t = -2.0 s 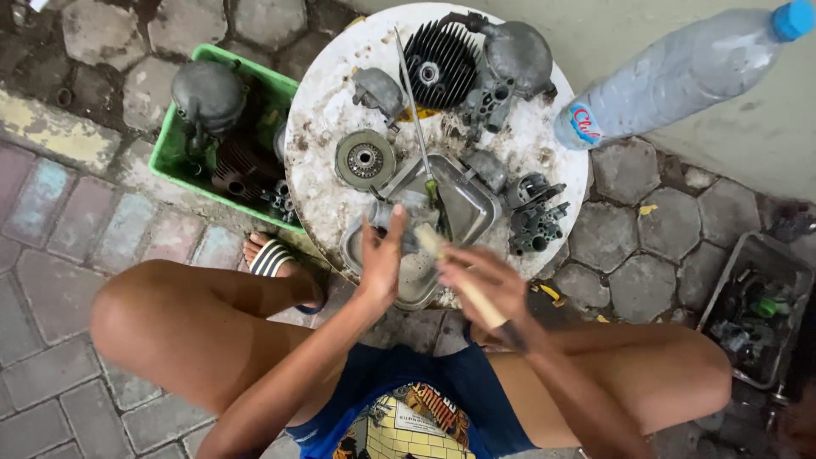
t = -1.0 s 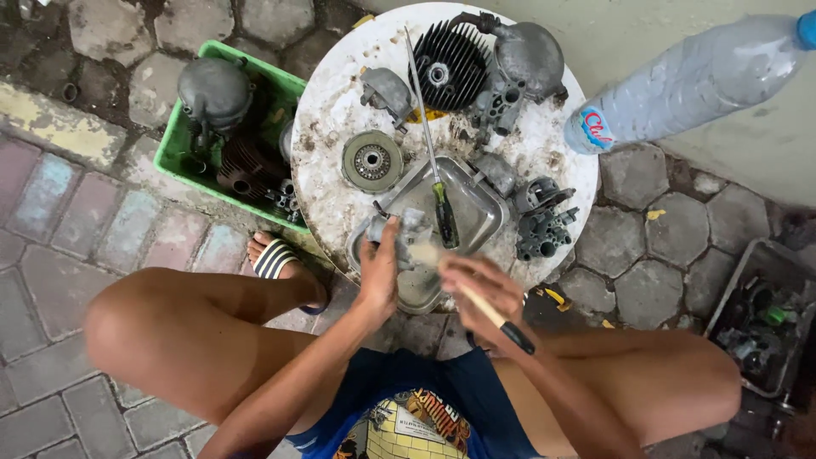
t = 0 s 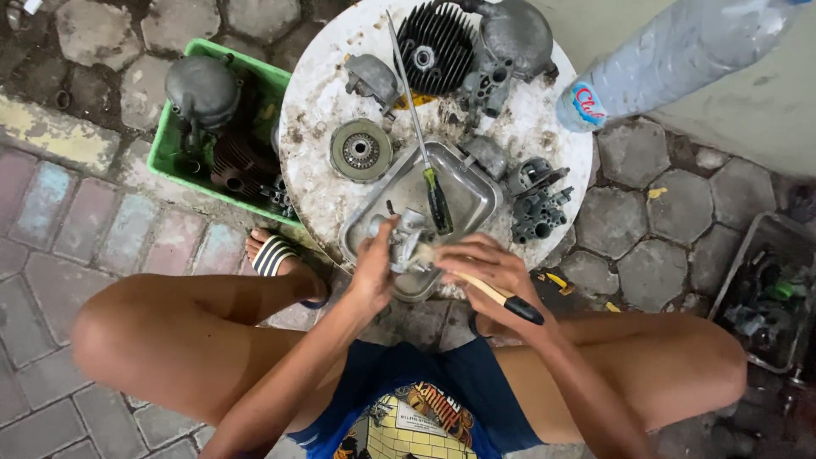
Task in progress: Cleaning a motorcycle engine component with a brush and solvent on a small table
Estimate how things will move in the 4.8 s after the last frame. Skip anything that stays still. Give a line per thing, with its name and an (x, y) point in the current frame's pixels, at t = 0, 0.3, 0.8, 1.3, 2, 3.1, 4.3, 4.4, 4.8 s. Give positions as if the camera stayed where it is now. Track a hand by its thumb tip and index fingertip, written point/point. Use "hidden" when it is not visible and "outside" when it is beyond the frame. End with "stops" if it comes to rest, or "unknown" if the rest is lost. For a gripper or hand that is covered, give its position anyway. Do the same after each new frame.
wooden paintbrush with black handle tip: (481, 284) (481, 288) (475, 299) (489, 275) (479, 283) (477, 280) (481, 263) (489, 256) (481, 256)
silver metal carburetor body: (404, 240) (404, 244) (404, 240) (410, 238) (412, 236) (404, 233) (419, 253) (426, 257) (434, 276)
left hand: (404, 208)/(400, 230) (404, 217)/(399, 235) (405, 210)/(401, 229) (408, 207)/(405, 227) (410, 206)/(413, 227) (392, 199)/(414, 209) (411, 215)/(425, 237) (412, 221)/(424, 255) (426, 215)/(446, 231)
right hand: (446, 274)/(437, 267) (450, 280)/(440, 272) (439, 293)/(427, 282) (452, 252)/(444, 245) (442, 267)/(438, 253) (440, 269)/(432, 264) (452, 262)/(442, 254) (456, 248)/(449, 242) (447, 258)/(434, 248)

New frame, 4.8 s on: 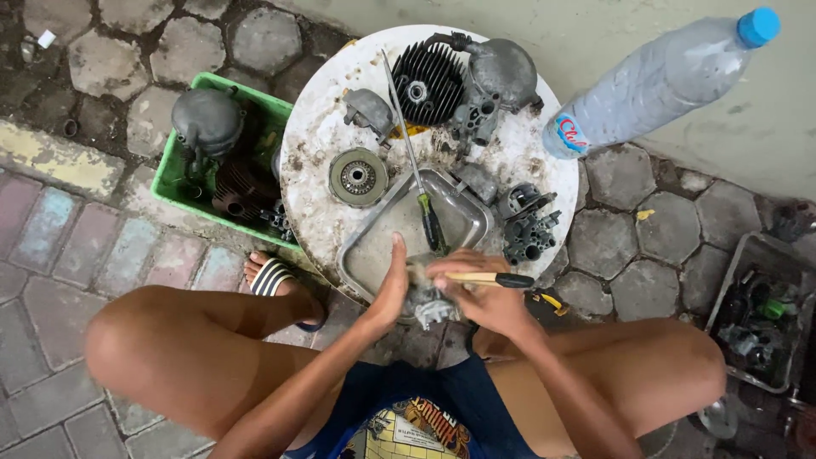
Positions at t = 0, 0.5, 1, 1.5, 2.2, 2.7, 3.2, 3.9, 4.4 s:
wooden paintbrush with black handle tip: (472, 277) (475, 274) (490, 264) (484, 273) (493, 265) (499, 256) (491, 267) (480, 298) (485, 277)
silver metal carburetor body: (427, 297) (427, 287) (422, 274) (421, 278) (427, 276) (421, 281) (425, 282) stops
left hand: (418, 238)/(439, 254) (442, 276)/(435, 259) (448, 286)/(426, 252) (445, 292)/(423, 266) (448, 303)/(429, 278) (444, 295)/(430, 260) (445, 301)/(435, 272) (450, 302)/(435, 277) (445, 296)/(424, 271)
right hand: (439, 280)/(427, 269) (444, 269)/(436, 260) (457, 257)/(450, 254) (450, 273)/(445, 272) (456, 265)/(450, 258) (474, 256)/(469, 258) (454, 271)/(455, 266) (441, 291)/(435, 284) (448, 273)/(442, 268)

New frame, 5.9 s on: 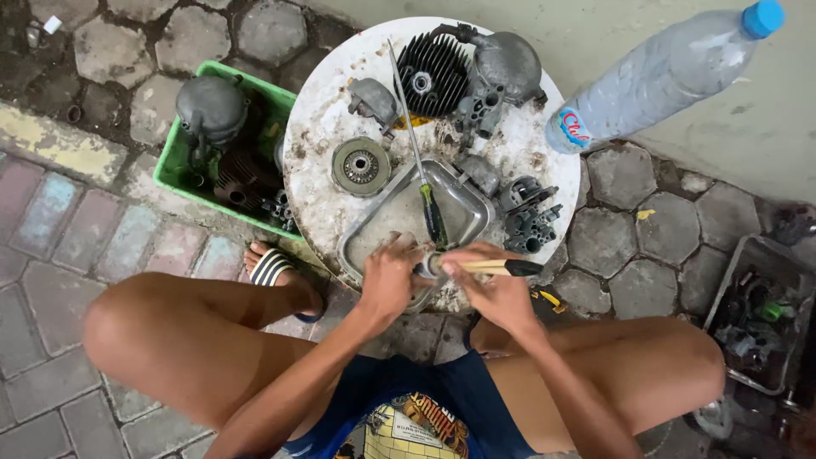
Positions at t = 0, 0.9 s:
left hand: (445, 283)/(425, 261) (432, 254)/(425, 259)

